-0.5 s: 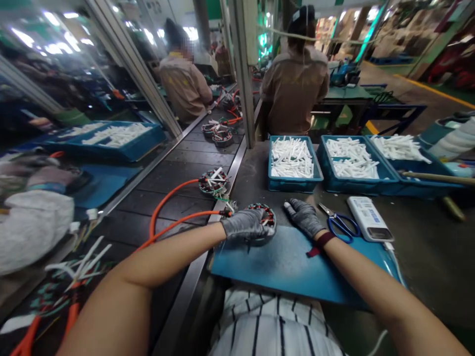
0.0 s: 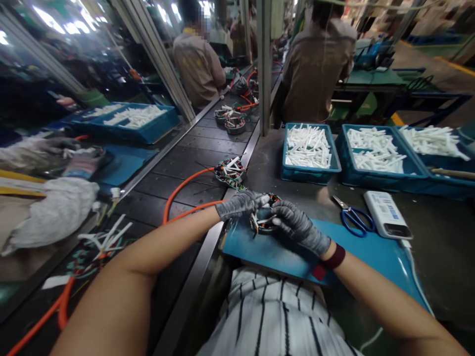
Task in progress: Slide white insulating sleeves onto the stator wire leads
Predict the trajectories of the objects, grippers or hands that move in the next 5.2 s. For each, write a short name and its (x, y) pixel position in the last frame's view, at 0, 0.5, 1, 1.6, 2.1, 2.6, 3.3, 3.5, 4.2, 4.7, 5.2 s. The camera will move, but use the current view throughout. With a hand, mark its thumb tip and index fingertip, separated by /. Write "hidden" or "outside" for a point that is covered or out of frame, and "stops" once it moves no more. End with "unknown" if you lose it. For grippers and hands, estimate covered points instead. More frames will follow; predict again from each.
wound stator with orange cable: (266, 214) (265, 216) (265, 215) (266, 215) (264, 215) (268, 210) (267, 210) (268, 211) (250, 212) (249, 205) (252, 206)
wound stator with orange cable: (230, 171) (230, 171) (230, 171) (227, 182) (215, 195) stops
left hand: (267, 200)/(265, 208) (261, 206)/(253, 207) (260, 204)/(258, 199) (220, 168)/(217, 179) (248, 203)/(249, 196) (254, 222)/(256, 210) (242, 220)/(251, 216) (242, 220)/(249, 219) (255, 231)/(259, 223) (262, 217)/(261, 216) (262, 218)/(262, 216)
right hand: (275, 224)/(267, 216) (259, 213)/(257, 212) (265, 211)/(258, 199) (268, 217)/(262, 214) (262, 220)/(259, 217) (276, 208)/(271, 199) (282, 210)/(278, 202) (272, 233)/(269, 230) (259, 230)/(251, 227) (294, 160)/(296, 159) (288, 199)/(290, 199)

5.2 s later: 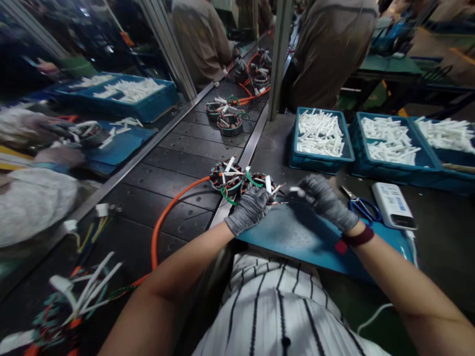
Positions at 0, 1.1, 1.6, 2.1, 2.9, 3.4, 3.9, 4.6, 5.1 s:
white insulating sleeve: (296, 190) (287, 204) (277, 203) (272, 208) (278, 208) (277, 207) (277, 207) (279, 205) (280, 204)
white insulating sleeve: hidden hidden hidden hidden hidden (301, 180) (293, 183) (293, 183) (278, 186)
right hand: (297, 185)/(298, 186) (292, 202)/(290, 205) (277, 204)/(270, 204) (273, 207)/(265, 208) (302, 146)/(303, 145) (307, 180)/(304, 177) (297, 183)/(298, 182) (297, 183)/(298, 185) (281, 189)/(280, 187)

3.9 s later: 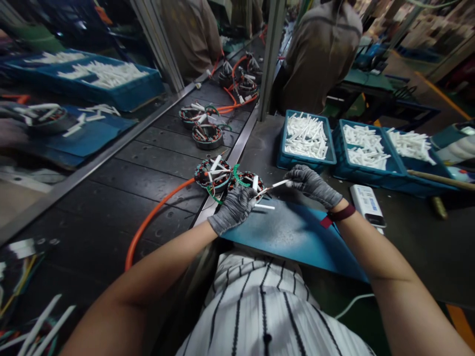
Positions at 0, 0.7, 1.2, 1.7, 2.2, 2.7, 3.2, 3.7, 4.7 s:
wound stator with orange cable: (246, 189) (247, 187) (247, 186) (245, 189) (246, 189) (235, 216) (179, 224) (60, 241) (60, 241)
wound stator with orange cable: (213, 174) (213, 174) (213, 174) (213, 174) (213, 174) (213, 174) (213, 174) (223, 185) (251, 214)
white insulating sleeve: (281, 184) (280, 183) (266, 186) (261, 193) (264, 190) (262, 198) hidden hidden hidden
right hand: (285, 183)/(285, 183) (284, 183)/(285, 186) (269, 189)/(268, 187) (266, 192)/(272, 201) (261, 188)/(264, 194) (284, 181)/(282, 188) (283, 184)/(280, 187) (278, 189)/(277, 192) (273, 220)/(266, 204)

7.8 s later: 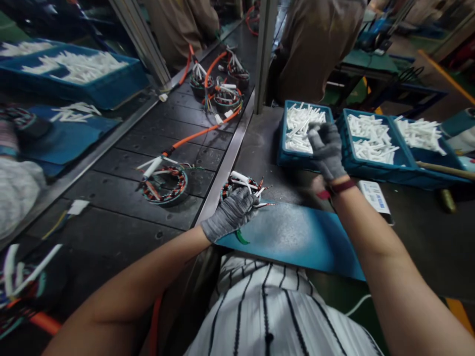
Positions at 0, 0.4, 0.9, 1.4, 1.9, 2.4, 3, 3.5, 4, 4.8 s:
white insulating sleeve: (312, 128) (274, 204) (260, 200) (256, 204) (257, 203) (264, 202) (262, 202) (263, 202) (264, 196) (262, 200)
white insulating sleeve: hidden hidden hidden hidden hidden hidden (289, 180) (282, 184) (260, 190) (264, 192)
left hand: (254, 207)/(254, 204) (252, 207)/(254, 204) (252, 204)/(253, 203) (250, 204)/(255, 199) (249, 202)/(255, 196) (249, 202)/(254, 198) (252, 195)/(256, 197) (251, 195)/(255, 197) (253, 192)/(250, 189) (253, 204)/(251, 186)
right hand: (303, 139)/(303, 138) (277, 207)/(275, 208) (261, 199)/(266, 210) (259, 201)/(260, 210) (259, 196)/(260, 207) (295, 138)/(297, 140) (296, 181)/(299, 180) (288, 184)/(292, 183) (262, 195)/(260, 193) (276, 174)/(276, 190)

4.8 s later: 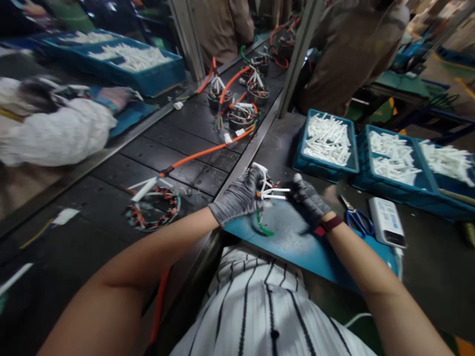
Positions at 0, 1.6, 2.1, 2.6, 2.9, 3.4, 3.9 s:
wound stator with orange cable: (252, 190) hidden (67, 235) stops
wound stator with orange cable: (154, 209) (154, 209) (211, 211) (275, 214) (278, 208) (280, 211) (278, 207)
right hand: (294, 174)/(290, 190) (289, 190)/(287, 191) (283, 189)/(287, 196) (279, 249)/(283, 213) (278, 240)/(276, 210) (286, 228)/(277, 214) (310, 220)/(302, 211)

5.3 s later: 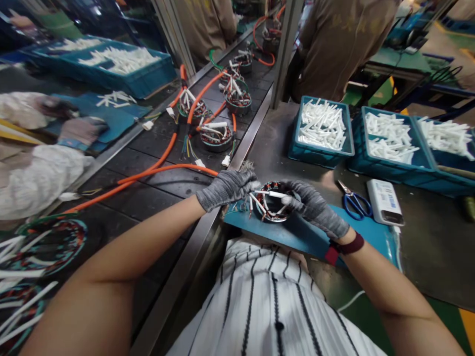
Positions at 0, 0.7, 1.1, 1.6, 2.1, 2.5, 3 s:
wound stator with orange cable: (272, 202) (248, 187) (251, 189) (251, 189) (251, 188) (250, 187) hidden
white insulating sleeve: hidden hidden hidden hidden (304, 171) (289, 197) hidden
left hand: (253, 185)/(250, 181) (258, 204)/(262, 200) (266, 199)/(267, 197) (268, 196)/(267, 194) stops
right hand: (281, 202)/(275, 187) (272, 204)/(269, 215) (281, 188)/(284, 199) (311, 145)/(308, 144) (302, 168)/(301, 167) (287, 201)/(285, 200) (287, 175)/(286, 186)

